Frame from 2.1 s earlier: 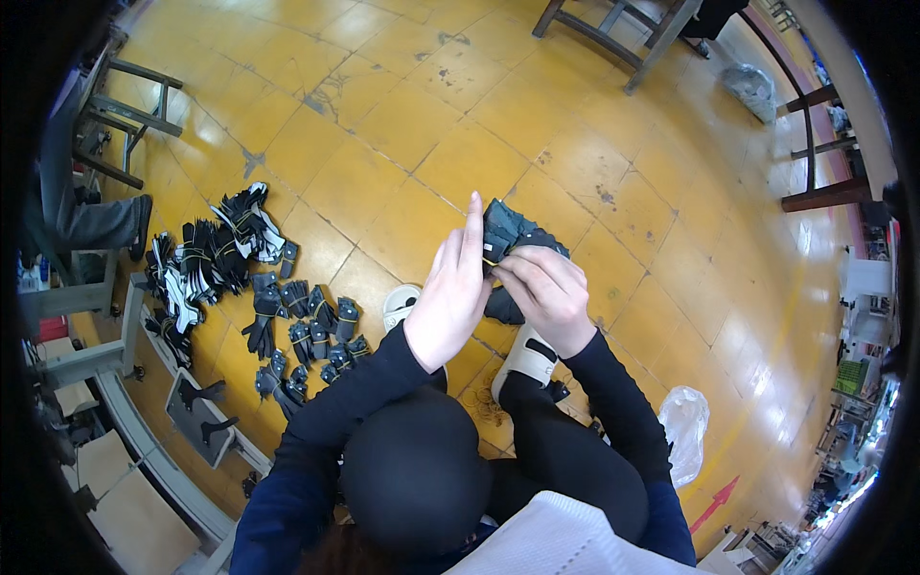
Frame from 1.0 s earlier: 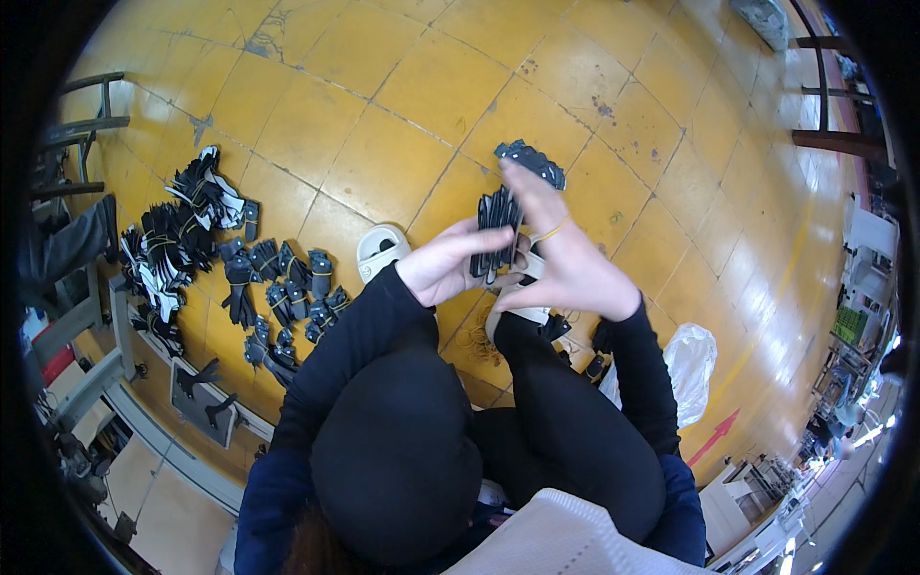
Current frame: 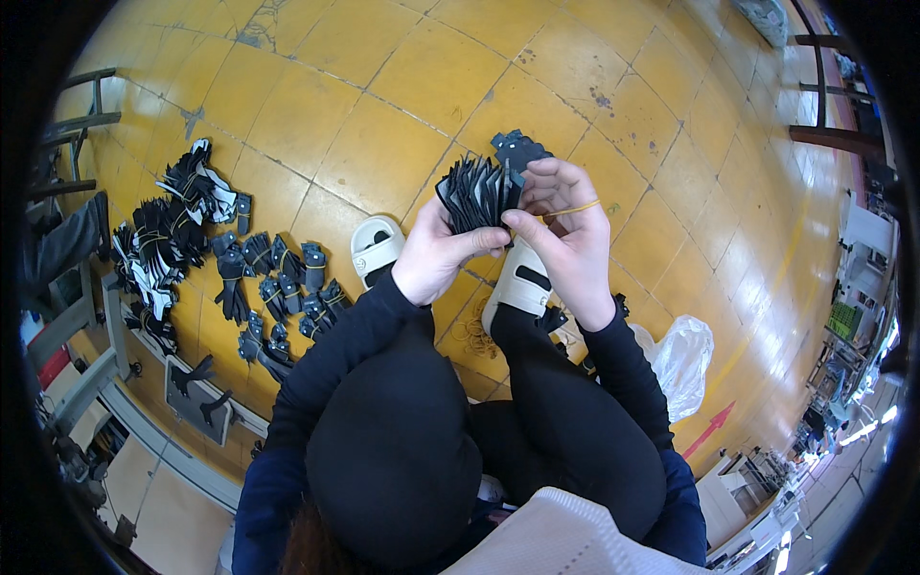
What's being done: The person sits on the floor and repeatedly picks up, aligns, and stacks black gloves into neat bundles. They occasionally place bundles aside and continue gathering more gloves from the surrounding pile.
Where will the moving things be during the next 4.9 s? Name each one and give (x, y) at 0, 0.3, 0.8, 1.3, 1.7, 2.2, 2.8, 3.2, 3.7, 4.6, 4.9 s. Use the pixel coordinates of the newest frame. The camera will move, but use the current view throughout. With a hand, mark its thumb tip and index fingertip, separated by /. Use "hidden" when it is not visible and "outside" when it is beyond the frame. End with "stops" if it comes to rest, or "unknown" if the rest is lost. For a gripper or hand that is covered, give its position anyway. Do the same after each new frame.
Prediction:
stack of black glove pieces: (476, 197) (470, 201) (462, 205) (471, 211) (479, 221) (483, 223) (487, 210) (493, 212) (499, 221) (496, 225) (493, 227)
yellow rubber band: (574, 210) (576, 214) (577, 223) (584, 216) (576, 219) (585, 225) (583, 209) (586, 207) (597, 216) (583, 231) (577, 216)
left hand: (502, 236)/(498, 198) (503, 249)/(495, 202) (500, 251)/(489, 208) (500, 248)/(488, 199) (501, 243)/(491, 193) (506, 271)/(502, 205) (499, 233)/(506, 192) (505, 243)/(509, 188) (510, 252)/(516, 179) (507, 253)/(511, 178) (500, 245)/(513, 180)
right hand: (507, 217)/(529, 166) (501, 225)/(536, 164) (517, 218)/(519, 198) (523, 215)/(521, 201) (520, 232)/(511, 208) (548, 240)/(524, 232) (532, 213)/(534, 208) (530, 214)/(528, 212) (545, 216)/(538, 212) (526, 231)/(519, 220) (506, 237)/(527, 223)

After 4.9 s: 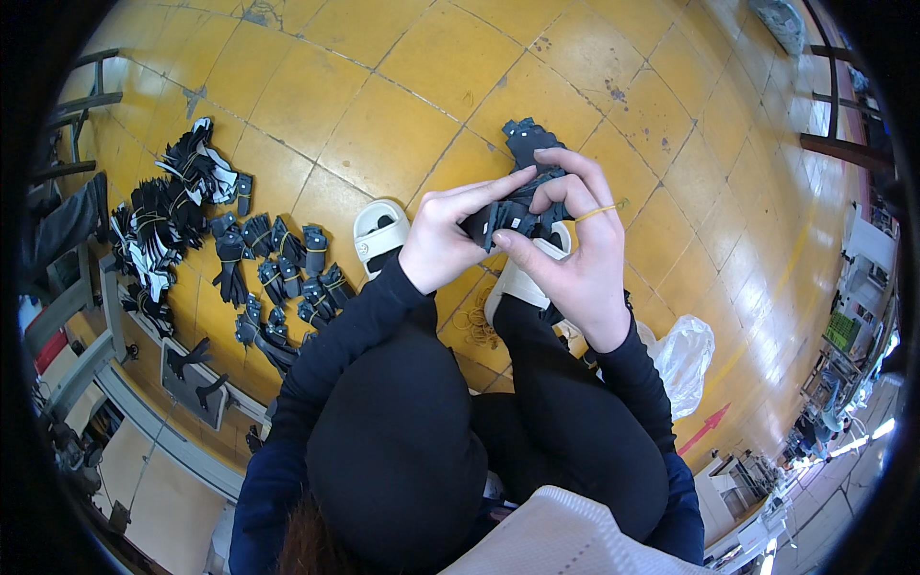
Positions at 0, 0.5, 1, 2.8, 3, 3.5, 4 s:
stack of black glove pieces: (506, 217) (476, 187) (408, 160) (400, 168) (377, 156) (360, 156) (351, 167)
yellow rubber band: (595, 211) (542, 179) (446, 154) hidden (437, 153) (431, 154) (421, 153)
left hand: (511, 236)/(529, 169) (488, 207)/(480, 140) (400, 185)/(391, 147) (392, 179)/(397, 155) (382, 166)/(378, 141) (369, 161)/(369, 144) (365, 166)/(363, 152)
right hand: (521, 229)/(543, 215) (479, 206)/(487, 159) (426, 183)/(426, 122) (406, 184)/(403, 147) (394, 169)/(405, 134) (392, 158)/(395, 149) (383, 161)/(384, 146)

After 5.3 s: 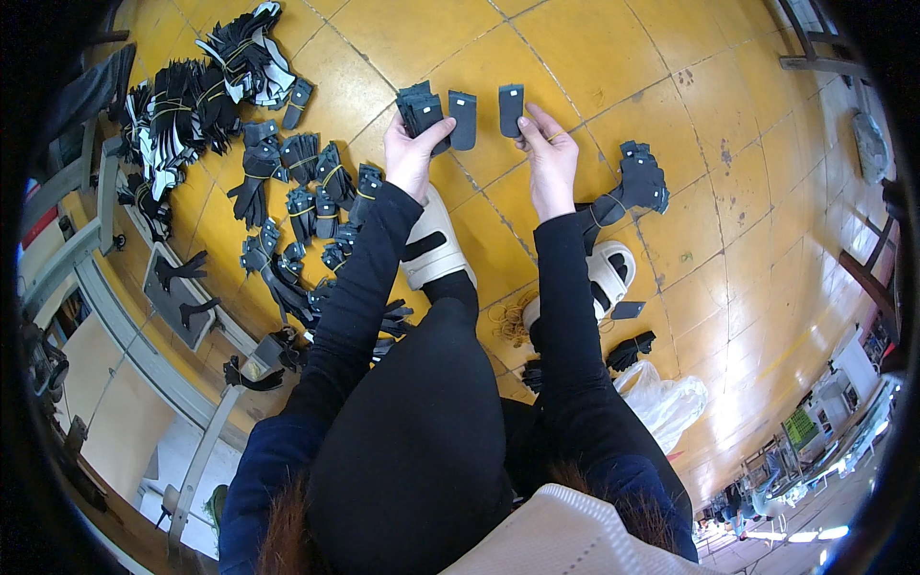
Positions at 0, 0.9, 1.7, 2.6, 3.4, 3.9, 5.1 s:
stack of black glove pieces: (421, 114) (407, 122) (435, 121) (423, 117) (448, 133) (417, 127) (456, 147)
left hand: (450, 122)/(433, 105) (414, 126)/(412, 116) (434, 128)/(436, 110) (425, 127)/(427, 109) (442, 133)/(447, 121) (419, 130)/(422, 120) (456, 140)/(461, 132)
right hand: (519, 122)/(523, 108) (464, 121)/(473, 109) (459, 140)/(465, 127) (453, 126)/(455, 123) (469, 135)/(474, 127) (448, 128)/(451, 123) (475, 140)/(478, 133)

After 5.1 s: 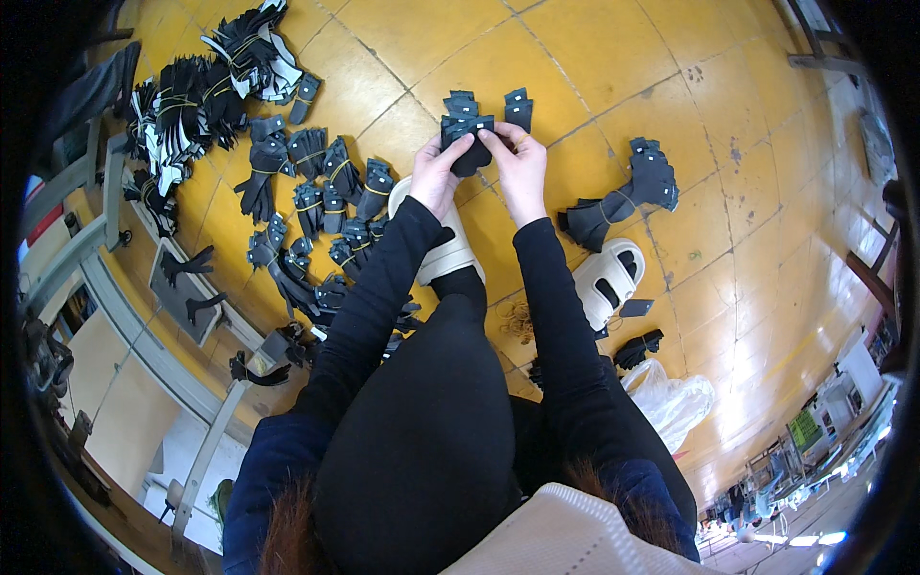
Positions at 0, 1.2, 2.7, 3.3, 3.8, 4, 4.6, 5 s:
stack of black glove pieces: (464, 142) (460, 139) (457, 154) (470, 148) (436, 132) (446, 129) (470, 114) (476, 111)
yellow rubber band: (523, 141) (520, 142) (523, 147) (524, 158) hidden hidden hidden (557, 151)
left hand: (465, 135)/(470, 127) (456, 137)/(464, 122) (439, 121)/(461, 134) (451, 120)/(469, 124) (407, 104)/(430, 104) (429, 110)/(440, 108) (474, 130)/(448, 110) (466, 129)/(460, 102)
right hand: (483, 135)/(486, 128) (472, 145)/(481, 129) (484, 139)/(482, 135) (485, 141)/(486, 132) (535, 136)/(527, 133) (543, 120)/(543, 117) (517, 139)/(547, 122) (522, 132)/(553, 112)

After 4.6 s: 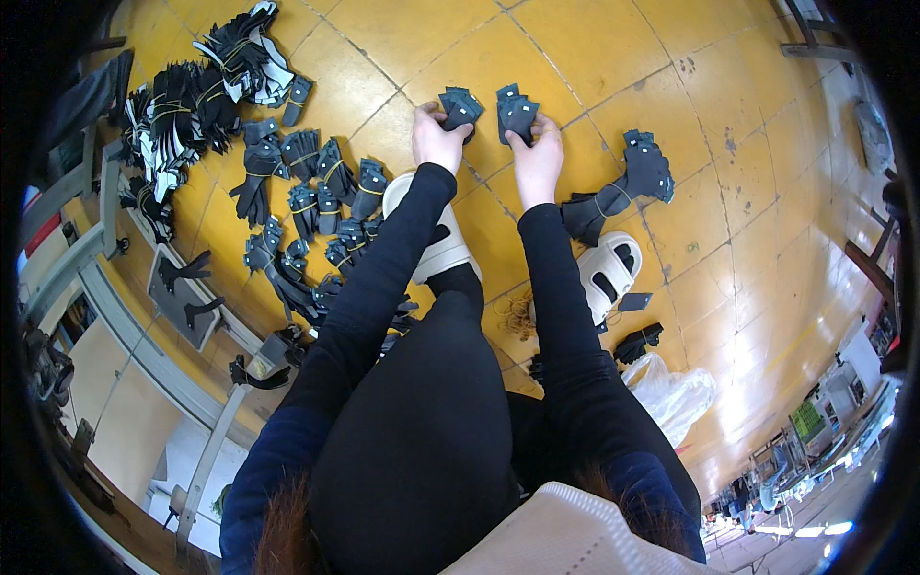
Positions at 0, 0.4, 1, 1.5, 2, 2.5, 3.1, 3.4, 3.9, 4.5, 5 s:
stack of black glove pieces: (459, 111) (464, 107) (429, 103) stops
yellow rubber band: hidden (548, 146) (525, 126) (536, 147) (527, 151) (561, 142) (590, 134) (599, 131) (595, 138) (587, 136) (565, 139)
small stack of black glove pieces: (515, 115) (514, 115) (493, 112) (507, 137) (499, 138) (505, 111) (512, 124) (516, 122) (516, 129) (516, 133) (512, 115)
left hand: (466, 128)/(439, 108) (457, 127)/(450, 99) (423, 109)/(403, 87) (491, 150)/(505, 114) (486, 147)/(501, 106) (512, 124)/(511, 101) (514, 138)/(519, 112) (517, 136)/(522, 112) (517, 144)/(523, 117) (520, 149)/(523, 120) (507, 136)/(497, 103)
right hand: (509, 135)/(539, 117) (512, 128)/(543, 107) (499, 134)/(510, 108) (513, 149)/(532, 109) (507, 149)/(512, 118) (518, 141)/(522, 109) (538, 118)/(545, 92) (539, 114)/(539, 98) (533, 129)/(539, 109) (531, 125)/(534, 104) (507, 128)/(523, 108)

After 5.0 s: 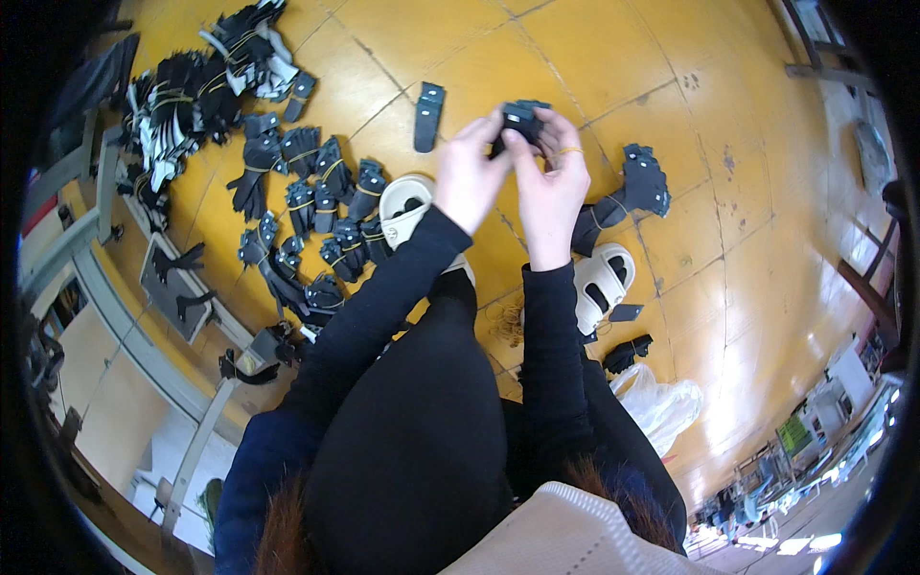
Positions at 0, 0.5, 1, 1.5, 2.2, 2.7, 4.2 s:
stack of black glove pieces: (427, 116) (430, 111) (435, 149) (413, 148) (395, 146) (383, 151) (403, 159)
yellow rubber band: (571, 151) (538, 152) (512, 154) (510, 149) hidden hidden hidden
small stack of black glove pieces: (520, 124) (546, 144) stops
black glove piece with white label: hidden hidden hidden (439, 146) (457, 138) stops
black glove piece with white label: hidden hidden hidden hidden hidden (442, 150) (462, 167)
left hand: (513, 143)/(505, 110) (449, 116)/(426, 106) (449, 140)/(468, 123) (446, 143)/(444, 127) (438, 146)/(432, 136) (417, 142)/(416, 135) (405, 144)/(440, 141)
right hand: (514, 136)/(531, 117) (553, 134)/(579, 117) (460, 155)/(471, 135) (462, 147)/(469, 140) (456, 143)/(465, 135) (461, 141)/(465, 136) (514, 180)/(521, 172)

